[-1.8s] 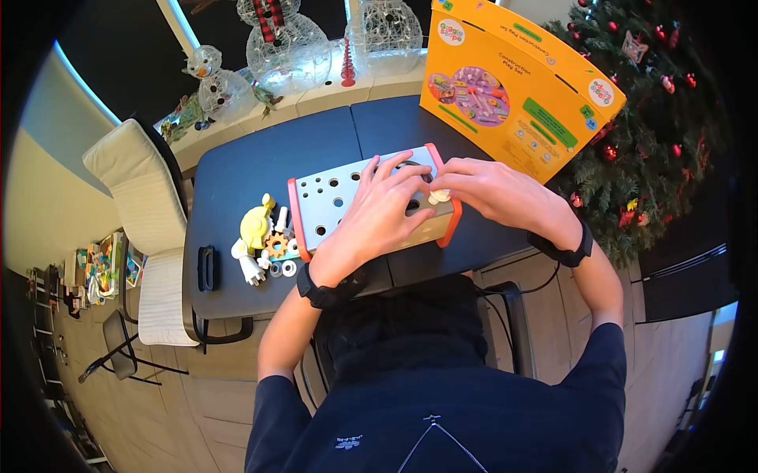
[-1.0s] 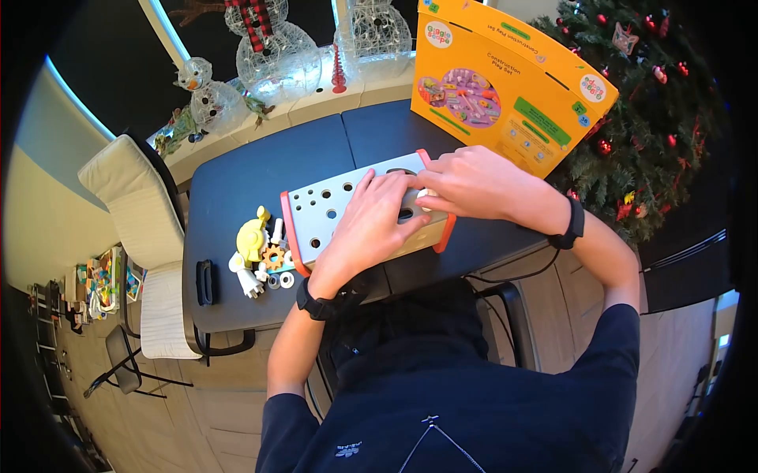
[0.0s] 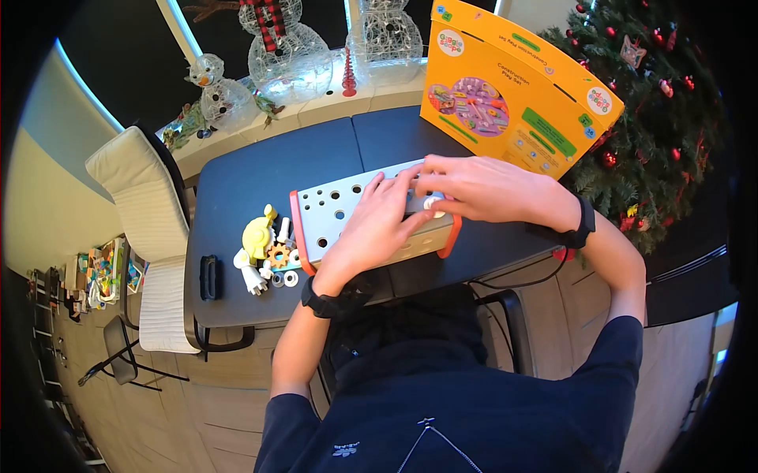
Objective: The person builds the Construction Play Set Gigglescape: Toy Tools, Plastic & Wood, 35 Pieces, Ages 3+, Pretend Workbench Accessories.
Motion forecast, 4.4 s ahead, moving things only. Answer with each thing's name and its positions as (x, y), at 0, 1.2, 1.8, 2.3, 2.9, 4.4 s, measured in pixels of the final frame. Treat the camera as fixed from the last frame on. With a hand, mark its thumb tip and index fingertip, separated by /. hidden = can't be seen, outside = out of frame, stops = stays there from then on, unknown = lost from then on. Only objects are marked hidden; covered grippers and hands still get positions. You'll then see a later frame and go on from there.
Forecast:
wooden toy toolbox with red ends and blue handle: (372, 215) (373, 214) (374, 214) (373, 215) (373, 215) (400, 206)
left hand: (429, 217)/(419, 167) (419, 217)/(417, 158) (423, 219)/(419, 159) (429, 227)/(421, 158) (436, 238)/(428, 160) (301, 261)/(294, 253)
right hand: (431, 206)/(431, 195) (441, 225)/(439, 218) (449, 209)/(454, 197) (442, 211)/(451, 197) (428, 207)/(444, 201) (457, 205)/(450, 207)

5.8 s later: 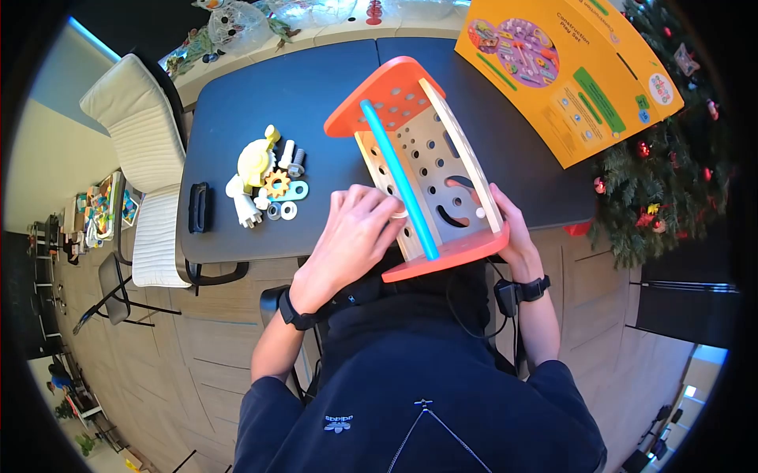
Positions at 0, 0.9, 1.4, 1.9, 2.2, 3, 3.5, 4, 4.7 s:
wooden toy toolbox with red ends and blue handle: (420, 171) (413, 175) (409, 178) (405, 176) (419, 173) (394, 156) (384, 149) stops
white toy bolt: hidden hidden hidden hidden (476, 212) hidden hidden (449, 191) (447, 193)
white toy nut: (399, 214) (471, 215) (473, 214) (475, 213) (476, 212) hidden hidden hidden hidden
left hand: (399, 222)/(396, 212) (466, 219)/(459, 202) (449, 223)/(458, 206) (452, 214)/(451, 208) (402, 227)/(404, 214) (409, 209)/(419, 192) (419, 210)/(433, 190) (424, 215)/(436, 194) (418, 216)/(421, 201)
right hand: (493, 183)/(463, 182) (488, 184)/(449, 186) (477, 187)/(449, 183) (480, 187)/(450, 183) (488, 181)/(453, 174) (459, 170)/(437, 169) (445, 163)/(428, 169) (454, 187)/(441, 190) (452, 190)/(437, 206)

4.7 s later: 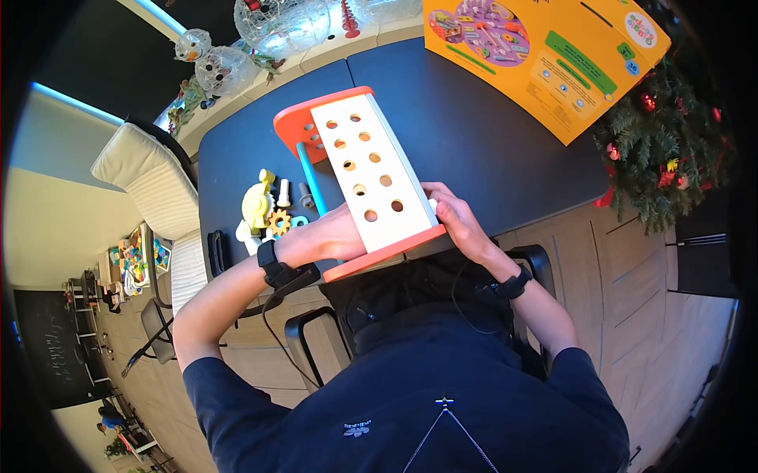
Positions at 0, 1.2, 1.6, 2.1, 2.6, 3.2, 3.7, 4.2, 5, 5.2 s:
left hand: (402, 236)/(408, 218) (397, 231)/(407, 212) (394, 226)/(401, 204) (397, 240)/(414, 218) (403, 234)/(417, 218) (400, 236)/(413, 220) (399, 227)/(412, 209) (401, 223)/(411, 207) (395, 229)/(405, 218) (395, 227)/(408, 215)
right hand: (434, 203)/(427, 219) (435, 203)/(422, 216) (435, 197)/(437, 209) (436, 196)/(443, 215) (437, 197)/(444, 216) (437, 197)/(444, 214) (437, 197)/(444, 214) (439, 195)/(440, 212) stops

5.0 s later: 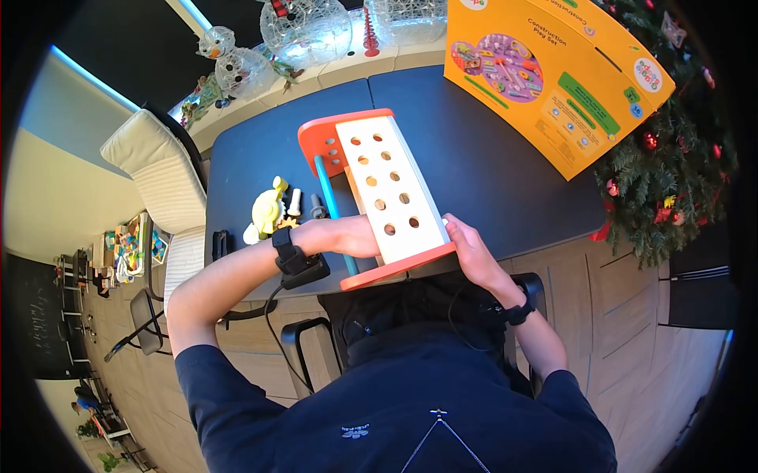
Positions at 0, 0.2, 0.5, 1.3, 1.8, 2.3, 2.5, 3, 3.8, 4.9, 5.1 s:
wooden toy toolbox with red ends and blue handle: (380, 194) (381, 194) (382, 194) (380, 196) (395, 202) stops
white toy bolt: (445, 221) (446, 220) (445, 225) (440, 238) (440, 248) hidden hidden hidden hidden hidden hidden
left hand: (403, 247)/(412, 238) (403, 246)/(416, 236) (402, 245)/(420, 230) (368, 244)/(376, 229) (395, 257)/(392, 247) (441, 255)/(422, 242) (437, 253)/(421, 245) (438, 250)/(429, 237) (435, 253)/(421, 240) (425, 249)/(425, 240) (428, 251)/(428, 241)
right hand: (447, 220)/(445, 236) (447, 220)/(444, 235) (450, 219)/(450, 233) (477, 199)/(437, 212) (454, 220)/(430, 214) (452, 227)/(433, 220) (452, 226)/(433, 220) stops

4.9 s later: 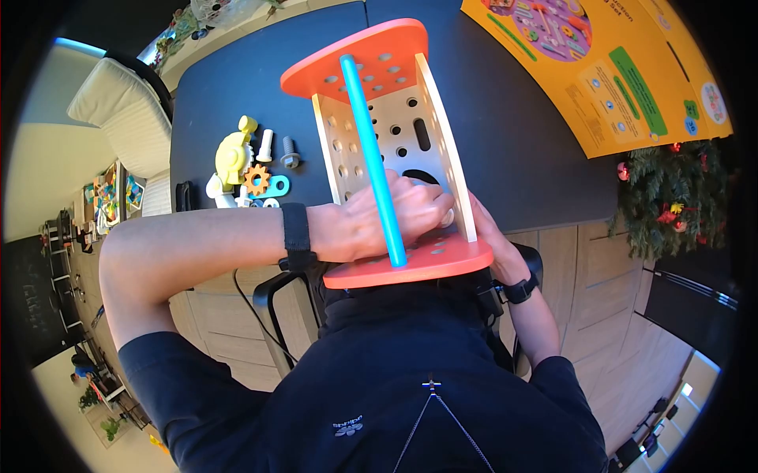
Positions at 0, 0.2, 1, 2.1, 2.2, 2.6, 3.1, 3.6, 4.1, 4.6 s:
wooden toy toolbox with red ends and blue handle: (388, 157) (388, 157) (388, 157) (389, 157) (388, 157) (389, 156) (388, 156) (392, 141) (402, 110) (390, 141)
left hand: (420, 218)/(422, 207) (423, 220)/(425, 210) (426, 219)/(423, 209) (427, 221)/(424, 212) (427, 221)/(423, 213) (424, 219)/(434, 202) (423, 220)/(423, 214) (367, 214)/(391, 197) (236, 205)/(245, 194) (240, 217)/(242, 205)
right hand: (464, 190)/(435, 174) (464, 192)/(435, 173) (460, 194)/(435, 178) (462, 194)/(436, 174) (463, 195)/(435, 173) (461, 194)/(436, 175) (464, 193)/(434, 174) (471, 174)/(440, 175) (467, 178)/(476, 111) (470, 202)/(474, 170)

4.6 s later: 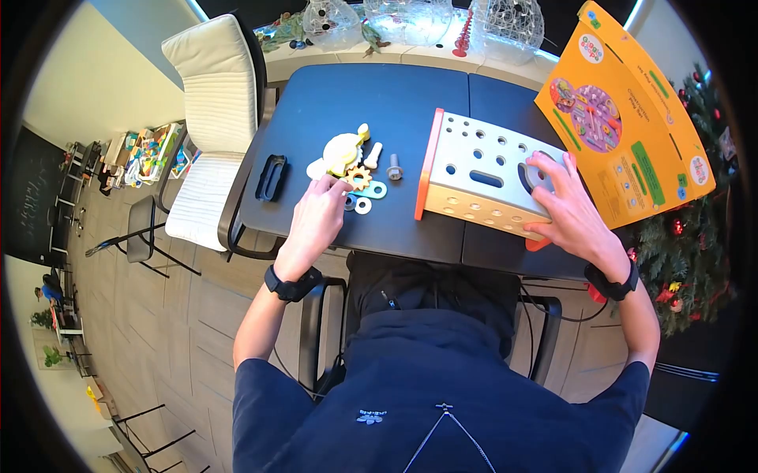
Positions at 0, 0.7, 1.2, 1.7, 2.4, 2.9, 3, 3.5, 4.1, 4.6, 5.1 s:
wooden toy toolbox with red ends and blue handle: (491, 175) (492, 167) (496, 168) (494, 167) (494, 158) (478, 201) (472, 207) (464, 215) (453, 220) stops
white toy bolt: hidden hidden hidden hidden hidden (514, 253) (506, 259) (481, 270) (465, 274) stops
white toy nut: hidden hidden hidden hidden hidden (514, 253) (506, 258) (481, 270) (465, 274) stops
gray toy bolt: (394, 168) (394, 168) (504, 224) (520, 208) (523, 197) (516, 225) (507, 231) (487, 240) (473, 246) stops
gray toy nut: (349, 202) (349, 202) (349, 202) (349, 202) (349, 202) (349, 202) (349, 202) (349, 202) (349, 202) (387, 203) (452, 241)
left hand: (342, 199)/(347, 190) (395, 176)/(391, 166) (494, 244)/(491, 227) (506, 223)/(486, 227) (462, 234)/(465, 224) (455, 228)/(450, 188) (443, 231)/(440, 189) (428, 227)/(420, 193) (353, 204)/(347, 200) (389, 212)/(384, 206) (449, 247)/(446, 238)
right hand: (533, 229)/(542, 203) (531, 203)/(535, 177) (552, 202)/(554, 183) (523, 216)/(539, 180) (519, 208)/(546, 173) (540, 216)/(501, 219) (528, 223)/(498, 225) (516, 231)/(499, 220) (504, 226)/(493, 230) (497, 232)/(491, 234) (485, 247)/(492, 215)

